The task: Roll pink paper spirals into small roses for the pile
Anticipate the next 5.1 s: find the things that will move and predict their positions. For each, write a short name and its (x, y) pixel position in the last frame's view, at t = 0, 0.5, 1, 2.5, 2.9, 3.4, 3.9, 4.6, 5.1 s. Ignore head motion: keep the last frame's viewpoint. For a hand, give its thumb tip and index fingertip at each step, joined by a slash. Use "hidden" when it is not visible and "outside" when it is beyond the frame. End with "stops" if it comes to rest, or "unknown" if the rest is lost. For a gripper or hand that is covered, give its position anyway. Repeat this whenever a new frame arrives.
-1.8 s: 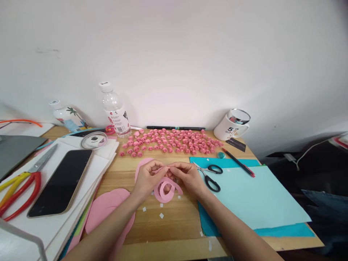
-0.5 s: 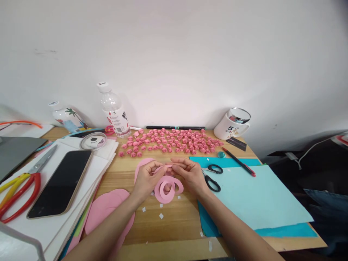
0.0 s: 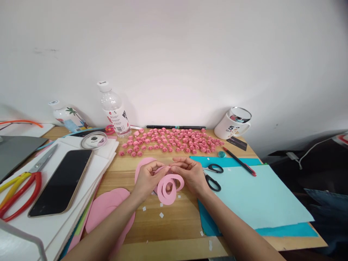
pink paper spiral strip: (168, 188) (168, 191) (171, 196) (179, 196) (176, 196) (177, 190) (176, 193) (172, 192) (172, 195)
left hand: (169, 167)/(168, 171) (171, 170)/(172, 173) (173, 174)/(174, 184) (170, 167)/(173, 173) (170, 167)/(171, 171) (170, 167)/(171, 172) (169, 165)/(169, 173) (168, 165)/(168, 172) (168, 165)/(169, 167)
right hand: (173, 169)/(174, 161) (170, 173)/(175, 166) (170, 179)/(172, 169) (174, 166)/(174, 164) (173, 166)/(175, 164) (173, 169)/(175, 167) (174, 166)/(174, 164) (175, 164)/(175, 163) (176, 165)/(178, 165)

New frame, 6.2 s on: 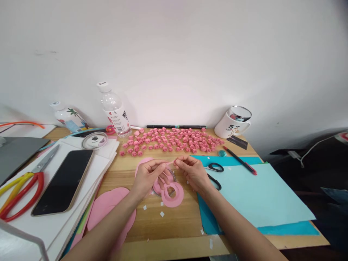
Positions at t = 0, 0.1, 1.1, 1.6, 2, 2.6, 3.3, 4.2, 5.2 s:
pink paper spiral strip: (171, 191) (171, 190) (170, 187) (170, 185) (170, 186) (171, 184) (170, 185) (170, 182) (166, 175)
left hand: (167, 165)/(169, 165) (166, 164)/(169, 165) (167, 164)/(169, 167) (168, 165)/(169, 172) (167, 164)/(168, 169) (169, 166)/(170, 170) (168, 165)/(169, 171) (169, 167)/(171, 174) (168, 165)/(170, 170)

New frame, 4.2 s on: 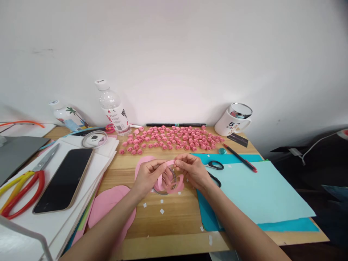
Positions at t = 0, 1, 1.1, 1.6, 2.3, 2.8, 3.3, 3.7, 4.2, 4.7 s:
pink paper spiral strip: (170, 180) (165, 173) (166, 174) (166, 173) (167, 178) (168, 176) (170, 179) (168, 178) (168, 181) (173, 182)
left hand: (168, 165)/(170, 172) (167, 163)/(169, 168) (167, 163)/(169, 170) (167, 162)/(168, 170) (168, 163)/(171, 164) (169, 167)/(175, 160) (168, 172)/(169, 161) (167, 172)/(168, 160) (107, 196)/(108, 174) (71, 214)/(81, 198)

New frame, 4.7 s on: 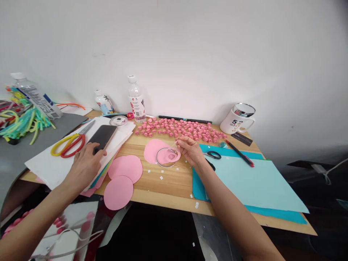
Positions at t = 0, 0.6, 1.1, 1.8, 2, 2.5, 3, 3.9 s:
pink paper spiral strip: (172, 154) (173, 156) (172, 156) (176, 145) (173, 144) (173, 144) (173, 144) (176, 148)
pink paper circle: (119, 193) (119, 193) (119, 182) (120, 163) stops
left hand: (100, 161)/(106, 155) (104, 170)/(109, 157) unknown

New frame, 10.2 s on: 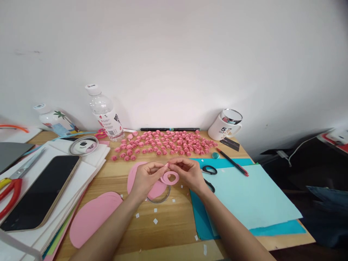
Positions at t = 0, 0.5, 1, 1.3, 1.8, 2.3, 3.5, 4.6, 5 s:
right hand: (170, 167)/(170, 164) (170, 168)/(172, 165) (171, 166)/(170, 163) (170, 170)/(172, 164) (171, 166)/(171, 162) (172, 165)/(169, 160) (172, 171)/(174, 163) (167, 176)/(174, 170) (166, 177)/(174, 173)

